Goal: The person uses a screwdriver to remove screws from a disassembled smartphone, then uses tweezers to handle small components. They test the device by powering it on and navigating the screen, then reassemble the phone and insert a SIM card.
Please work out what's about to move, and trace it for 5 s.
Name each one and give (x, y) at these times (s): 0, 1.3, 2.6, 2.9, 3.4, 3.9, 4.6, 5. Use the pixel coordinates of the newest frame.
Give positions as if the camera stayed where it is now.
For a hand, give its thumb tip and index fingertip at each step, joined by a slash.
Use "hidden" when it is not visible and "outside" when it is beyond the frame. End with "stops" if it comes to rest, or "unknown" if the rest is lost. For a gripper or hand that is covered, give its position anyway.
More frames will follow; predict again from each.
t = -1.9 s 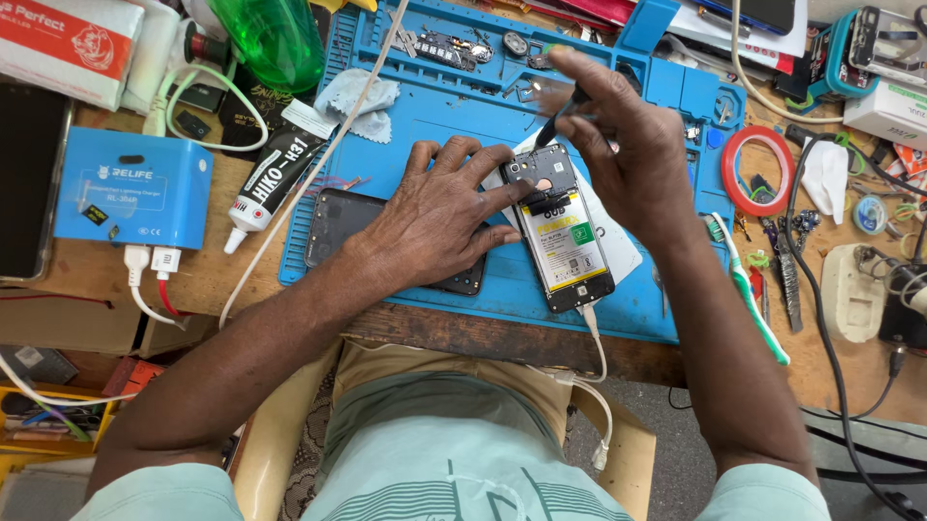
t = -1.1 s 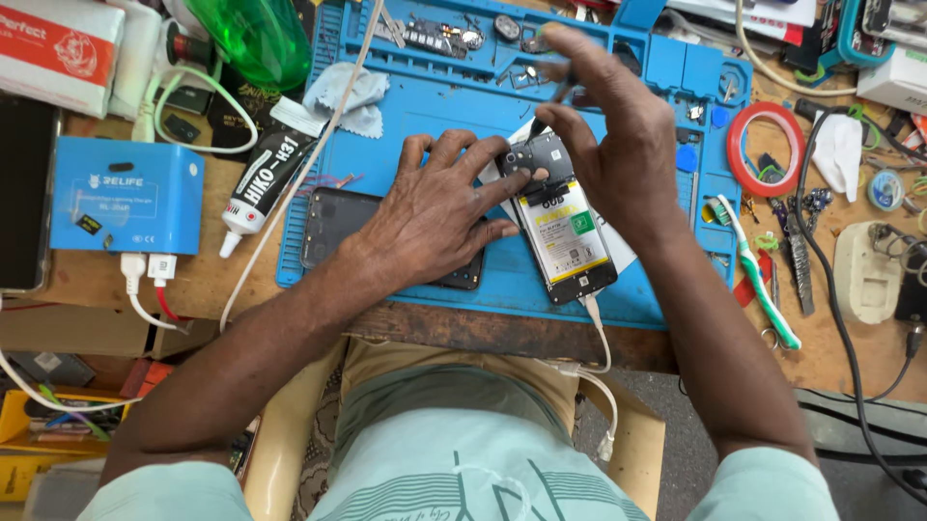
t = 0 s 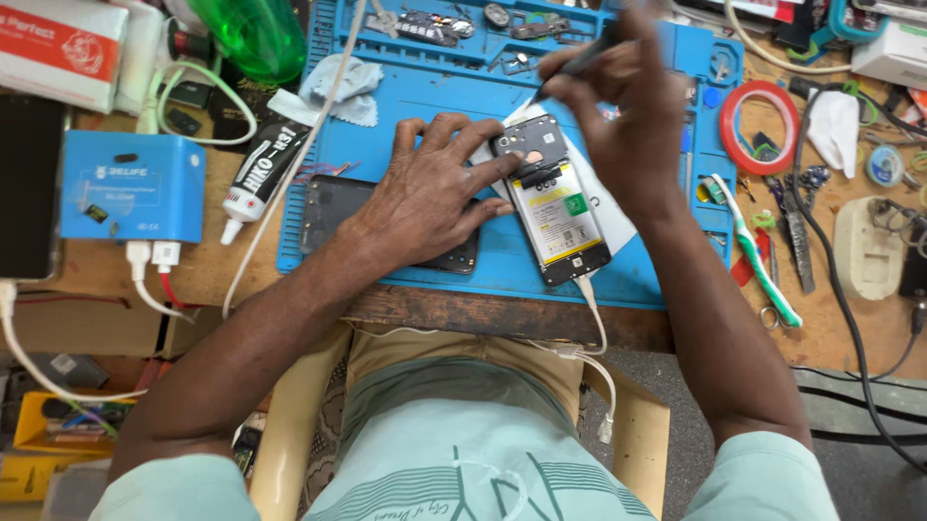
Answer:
black and silver precision screwdriver: (578, 62) (823, 36) (792, 74) (717, 182) (703, 204) (697, 201) (726, 200) (786, 238)
smartphone with exposed battery: (552, 200) (579, 169) (579, 169) (542, 163) (547, 160) (539, 159) (556, 158) (556, 158)
left hand: (506, 213)/(516, 160) (537, 308)/(540, 242) (512, 283)/(517, 234) (549, 280)/(558, 222) (545, 284)/(555, 224) (541, 285)/(553, 231) (592, 218)/(604, 200) (595, 205)/(597, 197)
right hand: (549, 74)/(608, 1) (800, 34)/outside (803, 51)/(871, 27) (701, 170)/(806, 137) (683, 202)/(781, 175) (674, 202)/(769, 175) (716, 200)/(831, 192) (789, 231)/(879, 238)

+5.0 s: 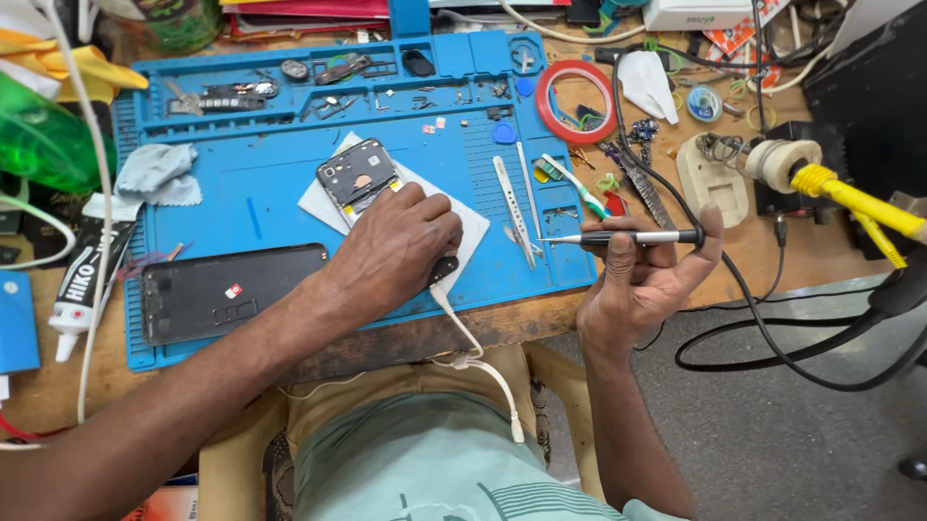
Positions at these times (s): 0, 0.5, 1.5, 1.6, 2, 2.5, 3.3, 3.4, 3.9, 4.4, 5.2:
black and silver precision screwdriver: (626, 237) (643, 229) (629, 232) (630, 235) (625, 231) (624, 227) (623, 228) (621, 227) (620, 225) stops
tiny dark phone component: hidden hidden hidden hidden (529, 87) (496, 129) (496, 129) (496, 129) (481, 143) (474, 152) (466, 163)
left hand: (446, 253)/(443, 247) (481, 60)/(491, 63) (495, 90)/(499, 86) (494, 93)/(498, 86) (485, 116)/(488, 115) (452, 122)/(455, 123) (451, 151)/(461, 150) (448, 148)/(456, 146) (476, 158)/(481, 156) (467, 145)/(464, 149) (458, 160)/(453, 167)
right hand: (619, 234)/(709, 214) (644, 227)/(722, 215) (623, 230)/(699, 214) (622, 228)/(700, 214) (620, 224)/(695, 209) (617, 221)/(695, 206) (618, 220)/(695, 205) (615, 221)/(694, 205) (613, 218)/(691, 204) (610, 221)/(688, 200) (611, 214)/(690, 197)

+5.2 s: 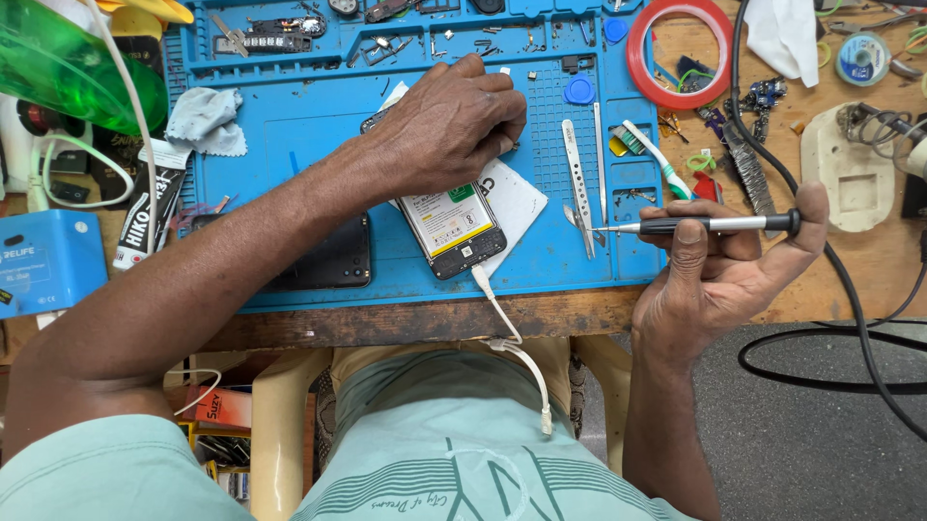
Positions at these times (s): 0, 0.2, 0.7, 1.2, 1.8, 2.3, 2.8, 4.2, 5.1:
black and silver precision screwdriver: (700, 224) (698, 224) (691, 228) (479, 118) (427, 124) (530, 80) (555, 68) (500, 137) (512, 162)
tiny dark phone component: (514, 145) (514, 140) (506, 135) (506, 135) (507, 140) (516, 116) (518, 103) (529, 101) (533, 95)
left hand: (509, 136)/(502, 143) (517, 133)/(503, 133) (493, 107)/(500, 111) (420, 282)/(412, 249) (394, 267)/(380, 240) (513, 140)/(494, 98) (515, 125)/(495, 114) (522, 124)/(494, 105) (518, 114)/(500, 105)
right hand: (689, 220)/(805, 206) (683, 222)/(800, 203) (682, 219)/(796, 200) (559, 95)/(636, 28) (535, 94)/(594, 29) (582, 50)/outside (610, 40)/outside (523, 109)/(528, 100) (530, 98)/(534, 100)

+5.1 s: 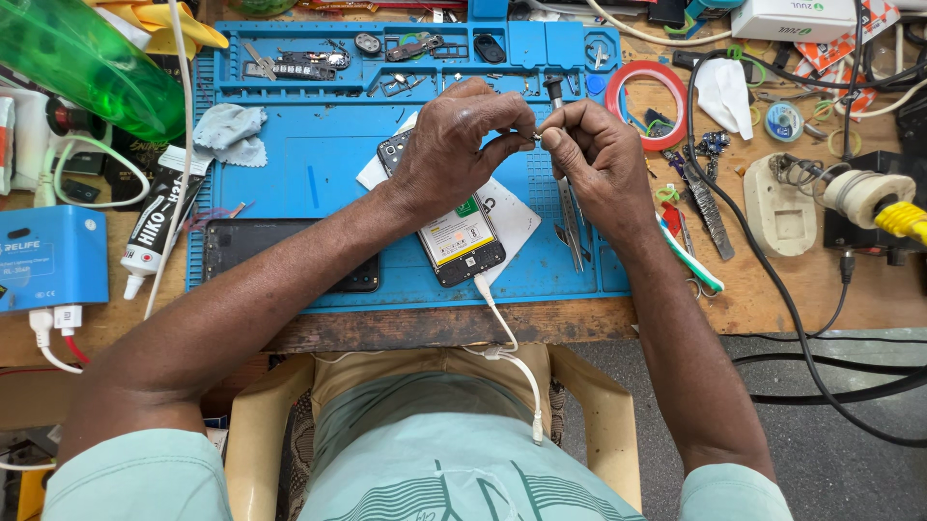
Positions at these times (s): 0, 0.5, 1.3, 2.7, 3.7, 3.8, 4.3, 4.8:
black and silver precision screwdriver: (563, 166) (563, 166) (545, 195) (506, 240) (509, 240) (496, 243) (476, 247) (516, 232)
smartphone with exposed battery: (449, 216) (449, 216) (449, 216) (424, 204) stops
right hand: (544, 134)/(545, 136) (592, 108)/(584, 125) (537, 178)/(545, 177) (548, 228)/(632, 189) (544, 230)/(615, 198) (531, 236)/(595, 200) (510, 238)/(557, 203) (543, 223)/(603, 191)

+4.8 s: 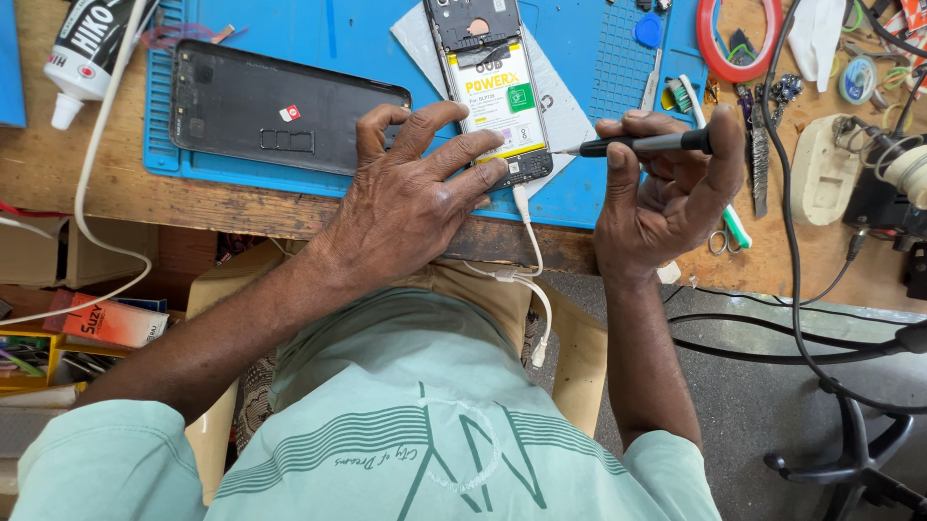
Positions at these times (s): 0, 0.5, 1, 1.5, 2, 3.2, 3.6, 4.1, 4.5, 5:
black and silver precision screwdriver: (637, 145) (633, 143) (619, 131) (623, 131) (644, 119) (705, 79) (767, 177) stops
smartphone with exposed battery: (490, 84) (489, 85) (489, 85) (494, 83) (502, 71) (508, 64) (520, 96) (646, 95) (533, 292) (489, 460)
white multi-head charging cable: (504, 276) (504, 276) (504, 276) (504, 276) (504, 276) (504, 276) (504, 276) (558, 300) (528, 403) (493, 516)
left hand: (483, 205)/(498, 172) (483, 204)/(496, 173) (482, 199)/(496, 171) (481, 194)/(502, 170) (487, 190)/(507, 166) (479, 177)/(495, 136) (408, 221)/(359, 126) (509, 212)/(497, 99) (558, 233)/(555, 159) (507, 387)/(523, 323)
right hand: (617, 147)/(720, 124) (616, 146)/(716, 123) (594, 137)/(677, 95) (595, 126)/(647, 81) (603, 125)/(666, 54) (665, 111)/(788, 7) (499, 195)/(565, 115) (652, 140)/(655, 89) (564, 295)/(587, 242) (556, 398)/(553, 373)

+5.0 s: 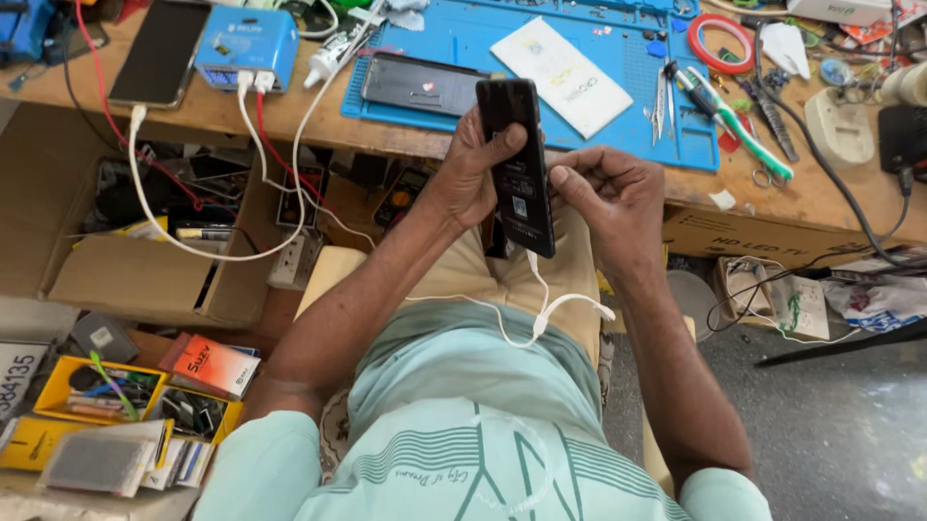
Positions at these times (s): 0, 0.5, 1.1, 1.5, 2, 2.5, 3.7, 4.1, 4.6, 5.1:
smartphone with exposed battery: (517, 166) (519, 176) (522, 147) (510, 137) (508, 147) (505, 147) (511, 134) stops
white multi-head charging cable: (540, 324) (533, 318) (525, 315) (516, 305) (510, 310) (508, 308) (518, 301) stops
left hand: (521, 138)/(526, 124) (531, 150)/(529, 128) (469, 98)/(542, 99) (457, 114)/(543, 120) (456, 119)/(530, 118) (452, 122)/(533, 119) (457, 105)/(537, 105) stops
right hand: (557, 179)/(553, 172) (561, 182)/(557, 181) (557, 190)/(539, 171) (552, 184)/(542, 169) (518, 224)/(518, 185) (565, 222)/(554, 168) (521, 239)/(510, 193) (538, 237)/(523, 188) (538, 239)/(526, 196) (585, 210)/(578, 164)

